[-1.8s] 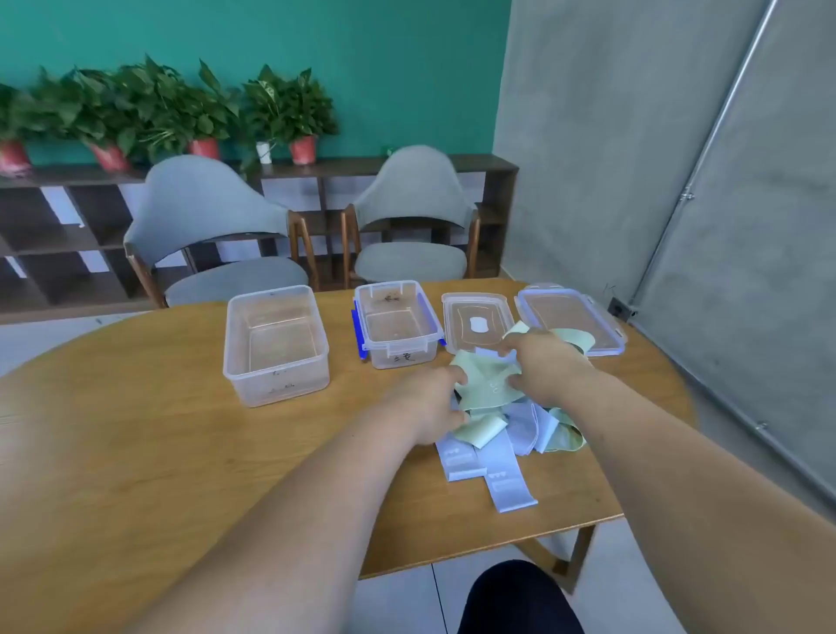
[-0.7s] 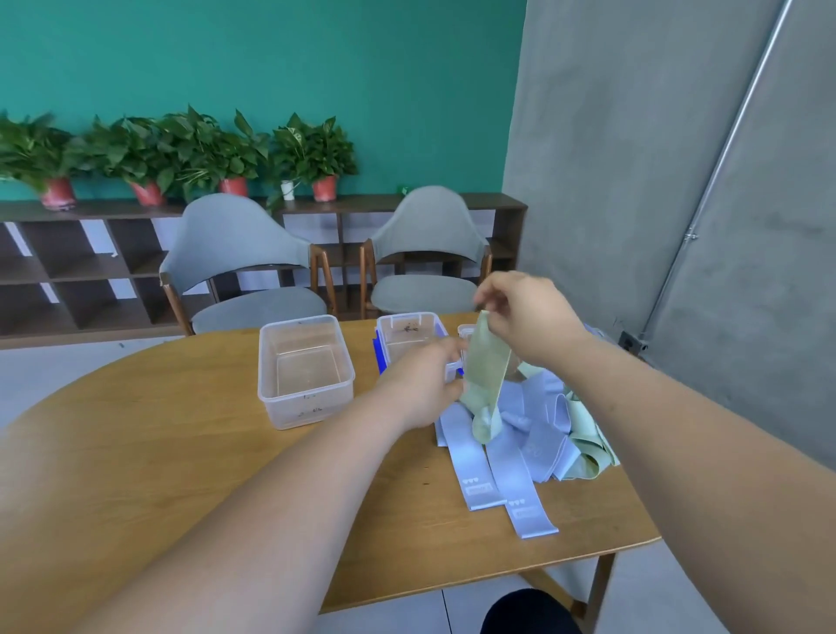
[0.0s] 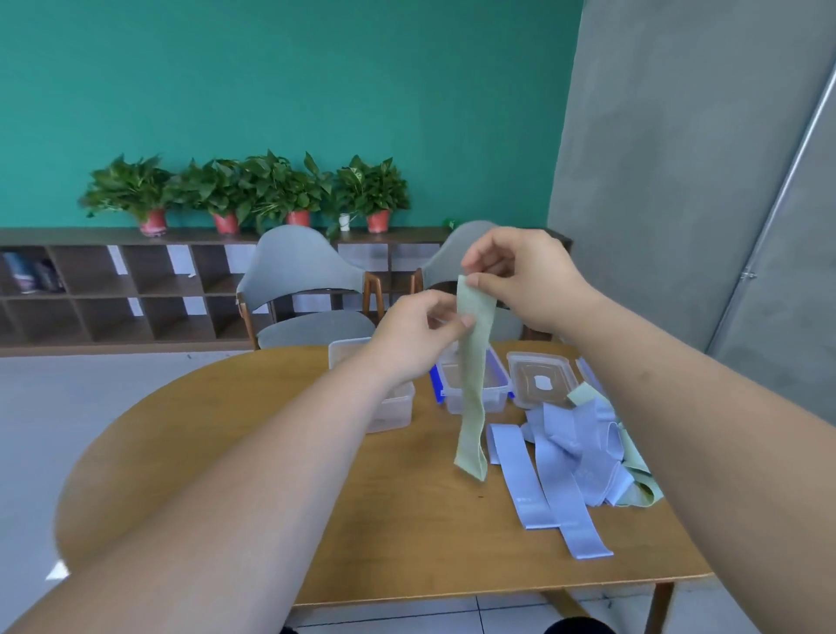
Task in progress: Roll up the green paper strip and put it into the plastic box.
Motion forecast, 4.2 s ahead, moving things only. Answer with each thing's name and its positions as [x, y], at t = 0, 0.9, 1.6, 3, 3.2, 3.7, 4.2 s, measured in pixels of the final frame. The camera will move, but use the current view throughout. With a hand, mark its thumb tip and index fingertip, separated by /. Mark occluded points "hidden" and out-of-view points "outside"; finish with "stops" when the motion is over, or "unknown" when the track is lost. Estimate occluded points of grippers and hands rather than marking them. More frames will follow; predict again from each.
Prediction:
green paper strip: [473, 376] [328, 414] [284, 479] [277, 466] [278, 465] [270, 464] [264, 452]
left hand: [474, 319]/[466, 310] [313, 348]/[318, 347] [251, 412]/[254, 410] [248, 459]/[248, 435] [260, 474]/[254, 440] [296, 535]/[290, 515] [275, 509]/[273, 503]
right hand: [475, 282]/[472, 271] [341, 366]/[341, 357] [280, 418]/[279, 405] [301, 450]/[289, 433] [301, 458]/[288, 442] [299, 488]/[297, 476] [294, 501]/[291, 485]

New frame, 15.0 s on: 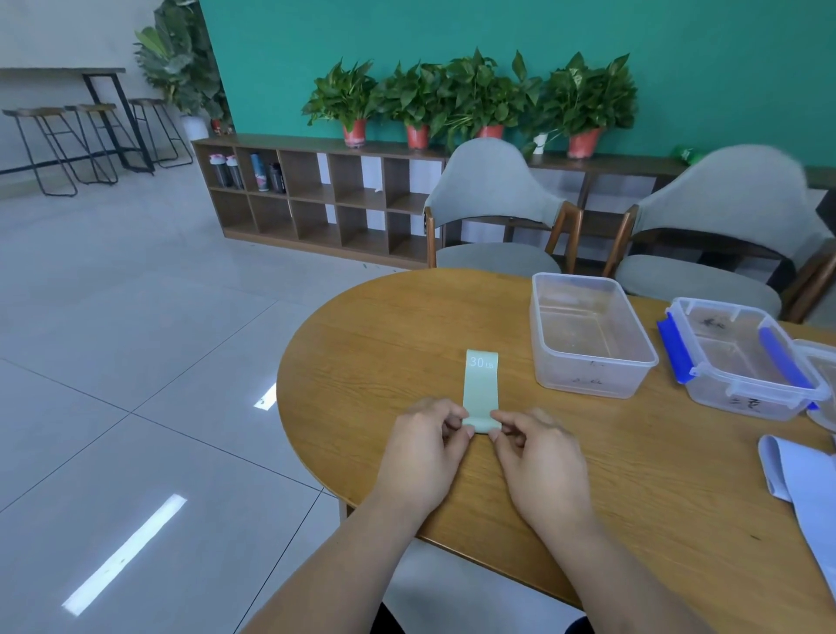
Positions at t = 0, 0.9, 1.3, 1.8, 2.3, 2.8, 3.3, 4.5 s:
green paper strip: [481, 393] [480, 397] [480, 401] [481, 400] [480, 403] [481, 405] stops

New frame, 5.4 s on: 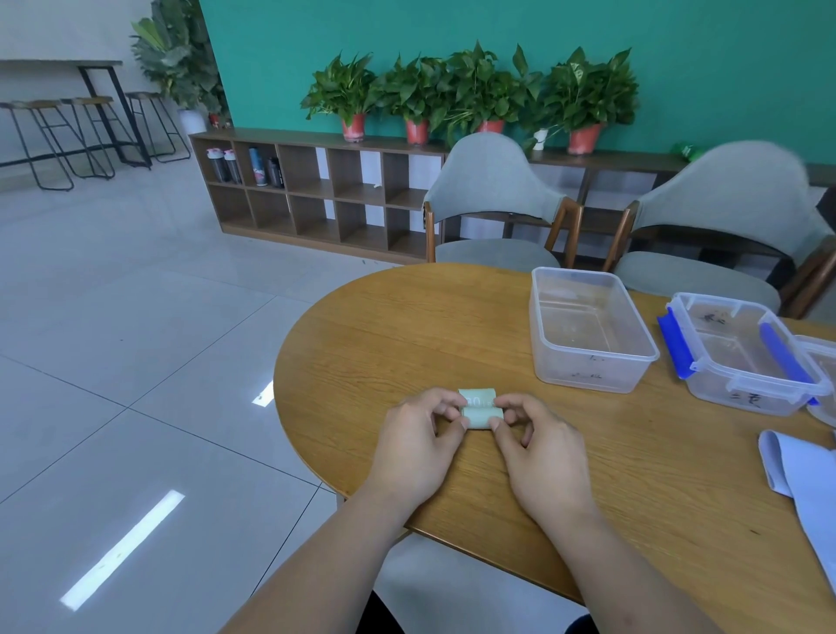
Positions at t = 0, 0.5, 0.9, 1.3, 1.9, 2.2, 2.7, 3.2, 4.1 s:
green paper strip: [481, 410] [481, 412] [480, 413] [480, 416] [474, 413] [478, 409] [484, 409] [482, 411] [538, 390]
left hand: [465, 419]/[466, 402] [467, 422]/[466, 403] [468, 421]/[467, 401] [464, 421]/[471, 400] [469, 424]/[471, 388] [480, 418]/[470, 393] [476, 424]/[482, 394] [464, 423]/[477, 410] [544, 370]/[520, 385]
right hand: [497, 421]/[496, 405] [493, 424]/[491, 404] [490, 427]/[492, 404] [495, 421]/[494, 402] [491, 415]/[491, 400] [488, 424]/[488, 386] [487, 422]/[492, 397] [479, 427]/[490, 417] [544, 411]/[549, 365]

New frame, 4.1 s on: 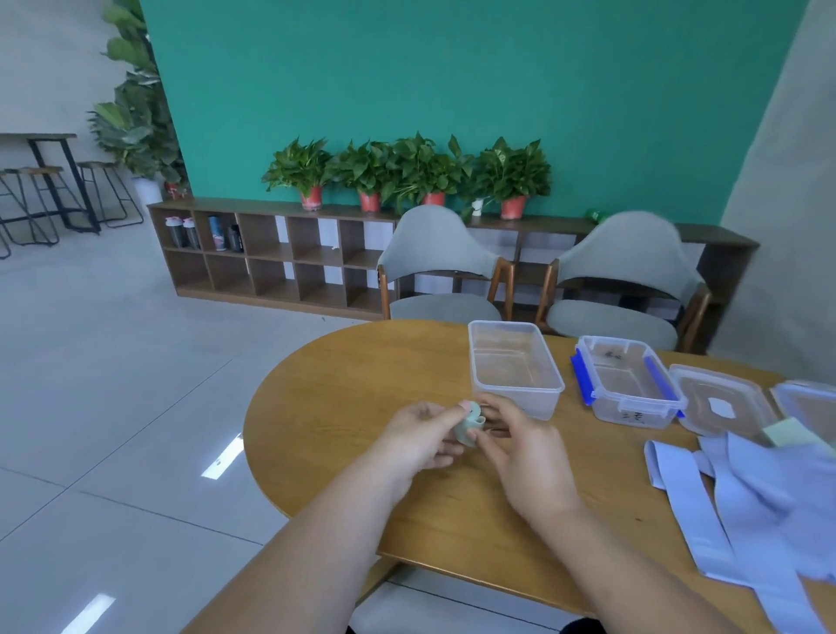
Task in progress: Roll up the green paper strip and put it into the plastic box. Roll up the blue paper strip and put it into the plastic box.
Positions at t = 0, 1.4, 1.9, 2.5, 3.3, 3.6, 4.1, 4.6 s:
green paper strip: [469, 421] [647, 365] [611, 381] [605, 391] [598, 401] [595, 401] [594, 410] [592, 410]
left hand: [471, 404]/[456, 418] [596, 378]/[623, 372] [558, 380]/[595, 367] [595, 400]/[595, 370] [595, 400]/[594, 343] stops
right hand: [474, 437]/[475, 400] [661, 372]/[644, 347] [628, 388]/[611, 365] [625, 393]/[601, 381] [604, 399]/[592, 394] [597, 397]/[587, 393] [591, 397]/[593, 398] [596, 394]/[588, 393]

